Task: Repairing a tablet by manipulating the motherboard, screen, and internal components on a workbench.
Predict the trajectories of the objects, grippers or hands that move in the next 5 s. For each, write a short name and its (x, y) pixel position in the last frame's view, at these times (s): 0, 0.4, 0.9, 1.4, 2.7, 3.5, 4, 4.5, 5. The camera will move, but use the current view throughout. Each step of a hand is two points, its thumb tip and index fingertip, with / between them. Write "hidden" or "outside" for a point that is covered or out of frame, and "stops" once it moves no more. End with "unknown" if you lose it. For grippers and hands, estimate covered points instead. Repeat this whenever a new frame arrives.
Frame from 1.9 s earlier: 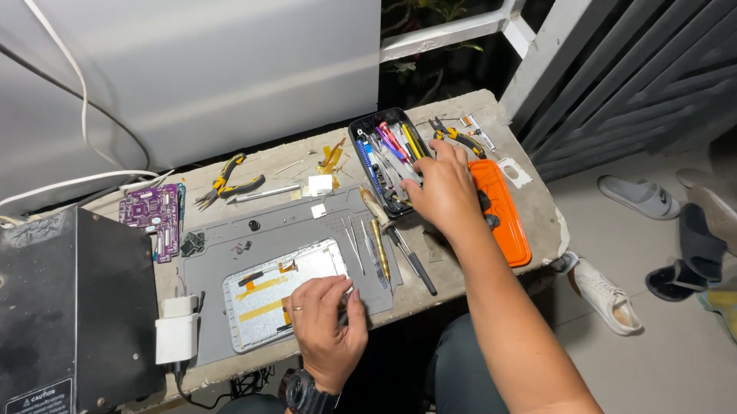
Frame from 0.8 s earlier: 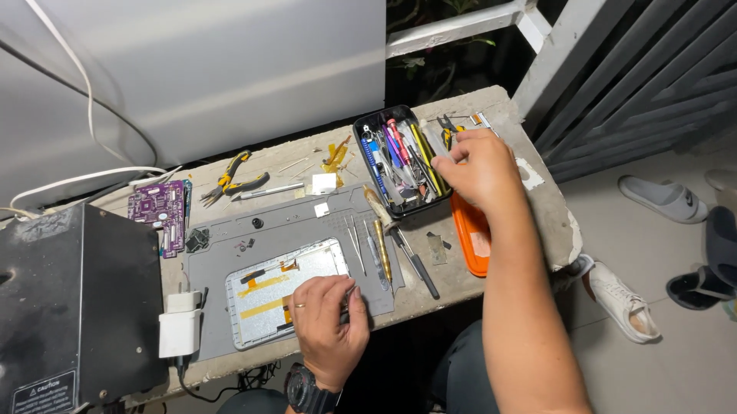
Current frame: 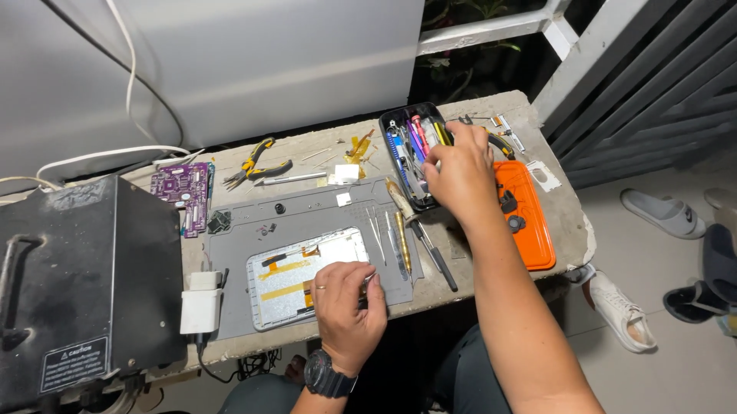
silver craft knife: (293, 178) (293, 178) (293, 178) (293, 178) (283, 169) (271, 270) (295, 272) (308, 269) (329, 269)
small translucent blade cap: hidden hidden hidden hidden (226, 279) (245, 282) (279, 277) (284, 279) (303, 274)
left hand: (373, 277)/(372, 270) (369, 283)/(370, 277) (356, 285)/(357, 283) (317, 286)/(316, 278) (226, 288)/(226, 272) (231, 290)/(247, 273) (268, 284)/(271, 273) (275, 280)/(278, 271) (292, 274)/(288, 261)
right hand: (423, 168)/(429, 169) (419, 174)/(430, 175) (423, 175)/(436, 183) (420, 147)/(423, 149) (293, 173)/(294, 167) (288, 266)/(288, 265) (310, 268)/(305, 266) (316, 264)/(307, 265) (339, 269)/(335, 269)

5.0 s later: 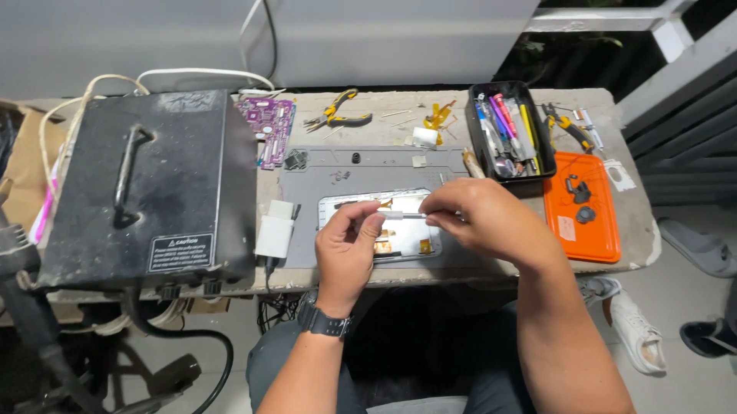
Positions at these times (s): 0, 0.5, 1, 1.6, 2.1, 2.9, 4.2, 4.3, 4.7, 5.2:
silver craft knife: (417, 215) (511, 126) (517, 140) hidden hidden hidden hidden hidden hidden hidden
small translucent blade cap: (391, 215) (501, 109) hidden hidden hidden hidden hidden hidden hidden hidden
black-handled metal tool: (508, 228) (508, 228) (508, 228) (528, 224) (492, 200) (501, 138) hidden hidden hidden hidden
gold precision screwdriver: (476, 211) (476, 211) (476, 211) (476, 211) (476, 211) (476, 211) (501, 120) (502, 130) stops
bunch of tweezers and thin metal tools: (455, 203) (455, 203) (455, 203) (455, 203) (455, 203) (455, 203) (455, 203) (455, 203) (451, 196) (503, 119)
left hand: (381, 213)/(378, 201) (391, 215)/(386, 200) (400, 216)/(398, 207) (395, 222)/(395, 214) (396, 222)/(396, 214) (416, 232)/(419, 227) (425, 233)/(428, 229) stops
right hand: (430, 215)/(425, 216) (516, 140)/(524, 133) (542, 158)/(534, 150) (536, 250)/(536, 230) (493, 208)/(496, 203) (502, 151)/(505, 156) (501, 153)/(510, 154) (484, 181)/(485, 184) (461, 212)/(465, 194) (507, 134)/(517, 125)

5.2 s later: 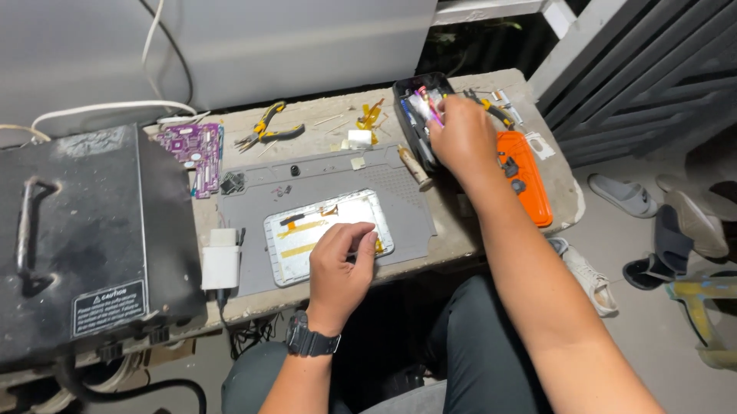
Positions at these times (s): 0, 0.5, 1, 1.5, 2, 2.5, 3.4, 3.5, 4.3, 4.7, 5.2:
yellow-handled cutters: (493, 109) (493, 109) (481, 105) (437, 103) (435, 109) stops
small metal strip with wire: (508, 107) (508, 107) (508, 107) (508, 107) (508, 107) (508, 107) (489, 103) (486, 104) (489, 112) stops
left hand: (372, 232)/(374, 226) (376, 235)/(379, 232) (379, 235)/(382, 232) (380, 236)/(383, 233) (381, 235)/(384, 231) (385, 239)/(388, 237) (390, 238)/(391, 235) stops
right hand: (435, 124)/(442, 114) (507, 100)/(497, 96) (500, 110)/(502, 108) (454, 106)/(452, 108) (439, 137)/(437, 133) (521, 110)/(510, 105) (504, 112)/(493, 110) (487, 114)/(490, 109) (494, 172)/(491, 167) (511, 179)/(507, 161) (501, 189)/(492, 174)

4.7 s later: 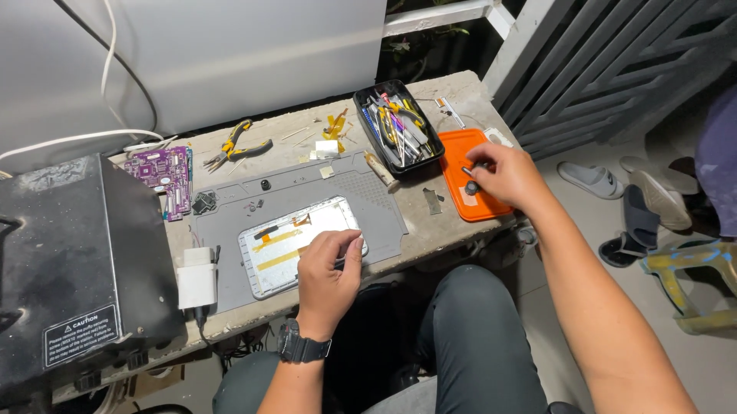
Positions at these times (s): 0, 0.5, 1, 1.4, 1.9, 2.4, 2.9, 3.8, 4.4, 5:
yellow-handled long-nose pliers: (235, 147) (235, 147) (235, 147) (235, 147) (235, 147) (229, 147) (241, 132) (396, 128) (406, 135) (406, 135)
bunch of small black parts: (473, 178) (482, 164) (491, 149) (332, 151) hidden hidden hidden hidden hidden hidden
left hand: (358, 238)/(361, 233) (360, 236)/(363, 233) (352, 241)/(353, 238) (354, 239)/(357, 236) (323, 248)/(320, 242) (305, 247)/(307, 244) (311, 242)/(312, 237) (335, 235)/(337, 232) (326, 237)/(328, 234) (303, 245)/(305, 243)
right hand: (474, 173)/(469, 156) (467, 183)/(457, 170) (479, 157)/(473, 144) (313, 137)/(309, 134) (150, 173)/(131, 153) (241, 133)/(233, 125) (269, 155)/(267, 145) (400, 147)/(409, 138) (365, 160)/(364, 156) (274, 193)/(256, 179)

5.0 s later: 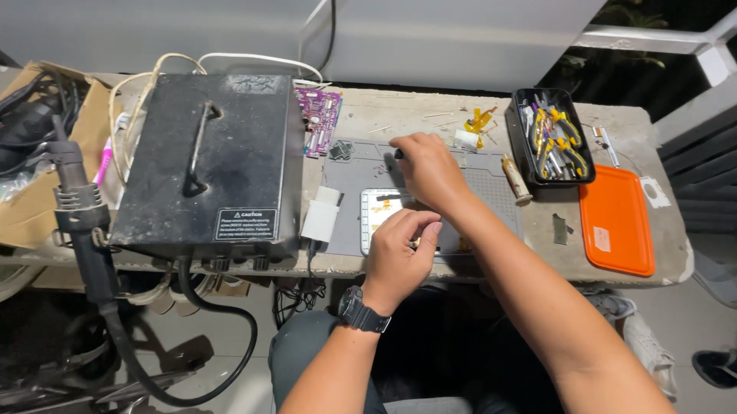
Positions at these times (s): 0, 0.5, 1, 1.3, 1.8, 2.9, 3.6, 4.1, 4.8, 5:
small black cap: (398, 153) (422, 185) (452, 229) (463, 224) (432, 206) (409, 214) (413, 221) (410, 223) (421, 161) (409, 112)
amber flux syringe: (515, 178) (515, 178) (515, 178) (515, 178) (500, 196) (445, 213) (443, 220) (439, 220) (440, 180) (427, 132)
left hand: (439, 222)/(441, 220) (431, 222)/(423, 192) (451, 235)/(448, 222) (459, 231)/(456, 220) (426, 210)/(427, 197) (406, 216)/(405, 206) (412, 224)/(411, 213) (410, 224)/(408, 212) (381, 206)/(380, 196) (382, 206)/(384, 200)
right hand: (404, 163)/(394, 145) (440, 202)/(438, 175) (507, 191)/(506, 189) (508, 203)/(524, 192) (542, 188)/(521, 182) (473, 208)/(465, 201) (467, 212)/(459, 203) (461, 211)/(454, 202) (448, 199)/(447, 182) (435, 150)/(435, 139)

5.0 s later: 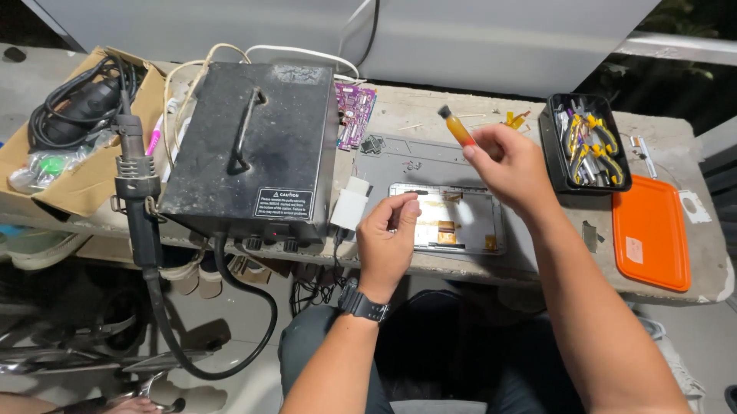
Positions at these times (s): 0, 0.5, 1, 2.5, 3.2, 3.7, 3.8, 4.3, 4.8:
small black cap: (444, 112) (410, 94) (382, 84) (382, 92) stops
amber flux syringe: (461, 132) (419, 112) (392, 98) (397, 111) stops
left hand: (413, 202)/(415, 196) (417, 205)/(421, 201) (419, 204)/(421, 201) (421, 210)/(413, 218) (419, 240)/(404, 223) (405, 260)/(393, 240) (402, 257)/(393, 242) (413, 253)/(409, 242) (407, 262)/(402, 253)
right hand: (467, 151)/(468, 140) (425, 128)/(431, 125) (397, 106)/(404, 106) (513, 236)/(505, 233) (518, 236)/(513, 229) (621, 233)/(619, 227) (660, 228)/(658, 221) (580, 138)/(598, 120) (636, 152)/(638, 142)

